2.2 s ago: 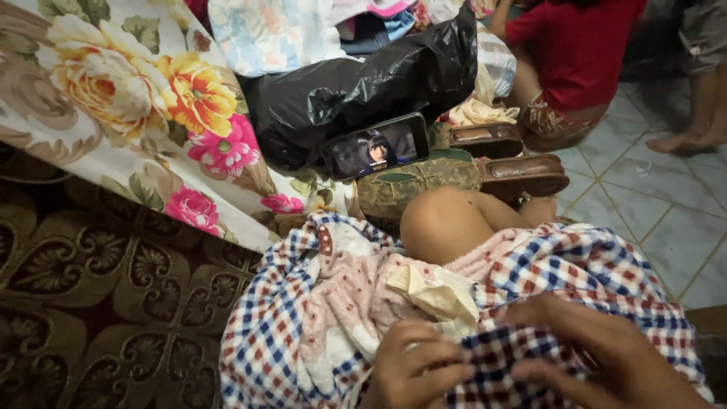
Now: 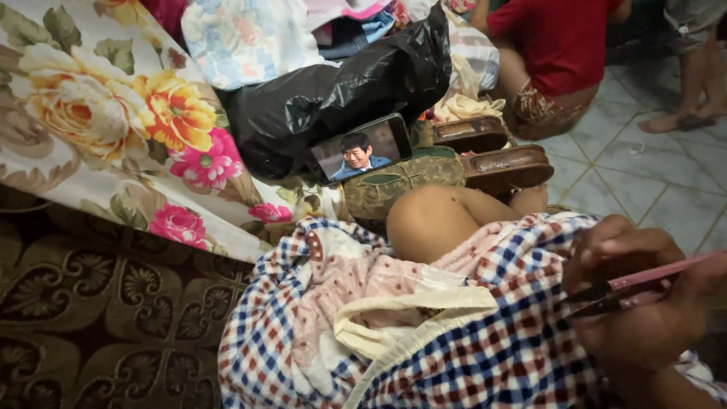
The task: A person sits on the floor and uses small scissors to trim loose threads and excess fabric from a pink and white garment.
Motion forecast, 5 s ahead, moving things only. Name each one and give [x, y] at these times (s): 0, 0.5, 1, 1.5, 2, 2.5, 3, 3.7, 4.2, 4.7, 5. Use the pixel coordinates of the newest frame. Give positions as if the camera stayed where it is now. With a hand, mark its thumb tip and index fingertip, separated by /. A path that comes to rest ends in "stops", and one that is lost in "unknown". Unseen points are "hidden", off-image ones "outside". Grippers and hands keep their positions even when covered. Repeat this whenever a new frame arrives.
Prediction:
pink thread snips: [636, 287] [517, 252] [508, 253] [529, 247] [523, 241] [512, 249] [526, 238] [518, 242] [518, 242] [512, 241] [506, 238]
pink, white and checkered garment with cream trim: [403, 304] [403, 304] [403, 304] [403, 304] [388, 300] [392, 296] stops
right hand: [724, 256]/[596, 255] [552, 208]/[488, 226] [537, 211]/[482, 234] [579, 210]/[515, 234] [541, 198]/[514, 225] [509, 213]/[505, 249] [493, 224]/[506, 253] [482, 239]/[510, 264] [478, 237]/[503, 264] [476, 235]/[500, 264] [470, 238]/[495, 265]

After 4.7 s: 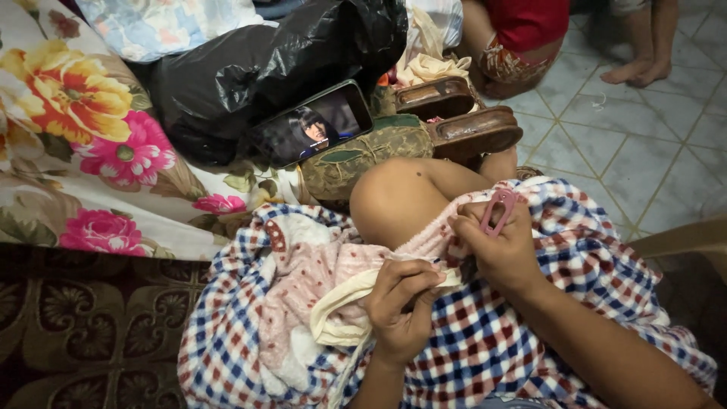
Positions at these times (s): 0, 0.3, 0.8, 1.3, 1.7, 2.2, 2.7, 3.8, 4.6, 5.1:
pink thread snips: [493, 224] [487, 221] [495, 215] [476, 224] [499, 217] [468, 218] [484, 210] [509, 212] [501, 224] [501, 224]
left hand: [443, 283]/[442, 279] [442, 285]/[443, 282] [439, 285]/[437, 283] [436, 287]/[433, 284] [431, 289]/[438, 279] [445, 296]/[459, 286] [449, 291]/[459, 281] [449, 286]/[452, 282] [447, 286]/[449, 286] [446, 287]/[448, 286]
right hand: [455, 220]/[481, 250] [448, 223]/[477, 250] [458, 214]/[482, 241] [442, 224]/[467, 249] [466, 201]/[479, 221] [464, 182]/[462, 209] [454, 208]/[475, 207] [479, 215]/[495, 208] [459, 223]/[487, 249] [459, 222]/[487, 245]

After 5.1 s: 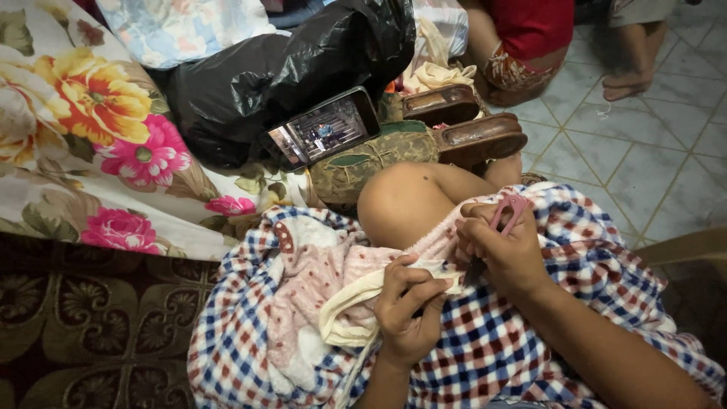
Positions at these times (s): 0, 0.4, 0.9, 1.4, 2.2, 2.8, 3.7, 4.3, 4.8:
pink thread snips: [501, 226] [497, 227] [496, 226] [489, 228] [488, 230] [491, 222] [463, 226] stops
left hand: [447, 287]/[449, 287] [446, 287]/[448, 286] [443, 288]/[446, 286] [441, 287]/[443, 284] [439, 289]/[439, 286] [438, 290]/[438, 286] [431, 289]/[428, 285] [429, 287]/[426, 284] [421, 285]/[420, 282]
right hand: [460, 225]/[487, 247] [457, 226]/[476, 252] [455, 228]/[482, 253] [451, 227]/[475, 253] [449, 231]/[476, 257] [452, 223]/[468, 245] [432, 236]/[453, 253] [429, 229]/[454, 247] [425, 232]/[452, 253]

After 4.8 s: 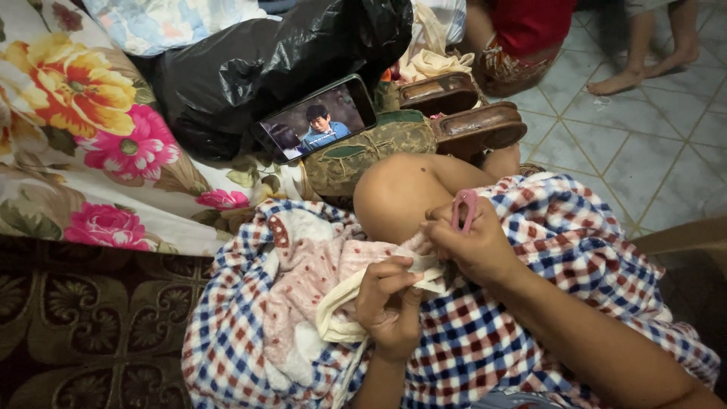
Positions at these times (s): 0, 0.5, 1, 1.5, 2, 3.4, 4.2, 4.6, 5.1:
pink thread snips: [462, 222] [460, 225] [462, 220] [457, 224] [449, 224] [452, 229] [449, 237] stops
pink, white and checkered garment with cream trim: [358, 281] [354, 281] [352, 281] [351, 282] [352, 282] [347, 282] stops
left hand: [422, 282]/[421, 279] [418, 285]/[418, 282] [416, 285]/[414, 283] [416, 286]/[413, 284] [418, 291]/[416, 288] [404, 289]/[401, 286] [401, 288]/[397, 288] stops
right hand: [426, 228]/[453, 249] [424, 235]/[457, 251] [427, 231]/[453, 252] [421, 235]/[453, 253] [406, 238]/[450, 251] [405, 267]/[444, 260] [405, 287]/[439, 269] [407, 276]/[443, 264] [401, 279]/[441, 268]

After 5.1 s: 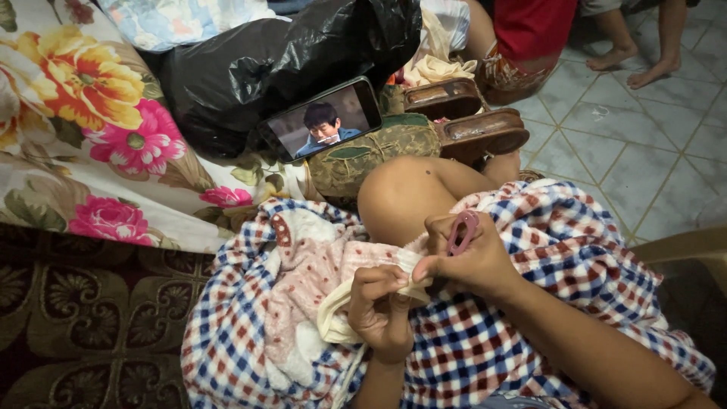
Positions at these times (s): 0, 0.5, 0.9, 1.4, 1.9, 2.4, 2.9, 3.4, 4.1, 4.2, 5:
pink thread snips: [460, 237] [455, 244] [451, 246] [454, 243] [459, 242] [452, 249] [452, 254] [452, 257] [449, 264] [449, 264] [450, 270]
pink, white and checkered garment with cream trim: [352, 281] [350, 282] [349, 282] [347, 283] [346, 283] [343, 283] [341, 283] [339, 282] stops
left hand: [405, 288]/[401, 288] [400, 288]/[396, 288] [400, 290]/[395, 288] [396, 290]/[392, 288] [395, 290]/[392, 289] [391, 290]/[386, 287] [388, 291]/[383, 288] [383, 292]/[380, 288] [379, 292]/[373, 286] stops
right hand: [412, 278]/[450, 268] [412, 294]/[448, 276] [412, 302]/[446, 277] [410, 294]/[443, 276] [415, 292]/[446, 275] [411, 302]/[444, 280] [412, 308]/[452, 276] [416, 314]/[444, 290] [414, 326]/[437, 288] [411, 326]/[440, 289] [416, 334]/[439, 293]

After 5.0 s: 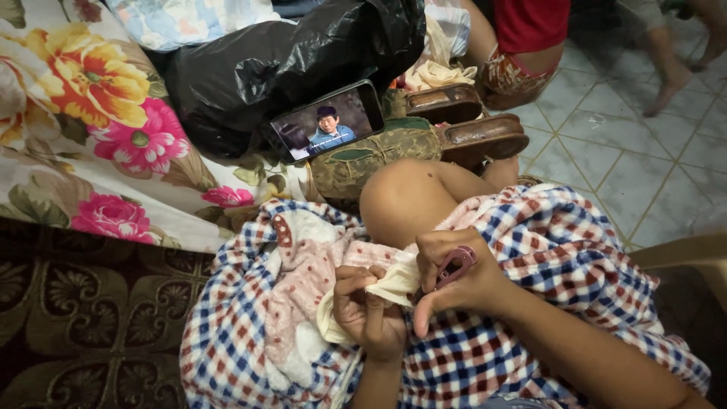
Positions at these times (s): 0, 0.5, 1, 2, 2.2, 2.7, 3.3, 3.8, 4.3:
pink thread snips: [453, 268] [450, 272] [449, 274] [448, 276] [447, 274] [449, 271] [452, 268] [447, 275] [531, 232]
left hand: [377, 290]/[372, 285] [373, 289]/[368, 285] [370, 288]/[366, 284] [365, 285]/[360, 282] [364, 286]/[359, 283] [364, 287]/[358, 282] [363, 286]/[357, 281] [362, 286]/[359, 283] [343, 303]/[363, 306]
right hand: [419, 332]/[441, 291] [417, 334]/[439, 298] [420, 338]/[437, 296] [418, 343]/[435, 299] [416, 340]/[433, 300] [415, 337]/[433, 299] [419, 333]/[436, 294] [414, 333]/[428, 298] [501, 244]/[504, 277]

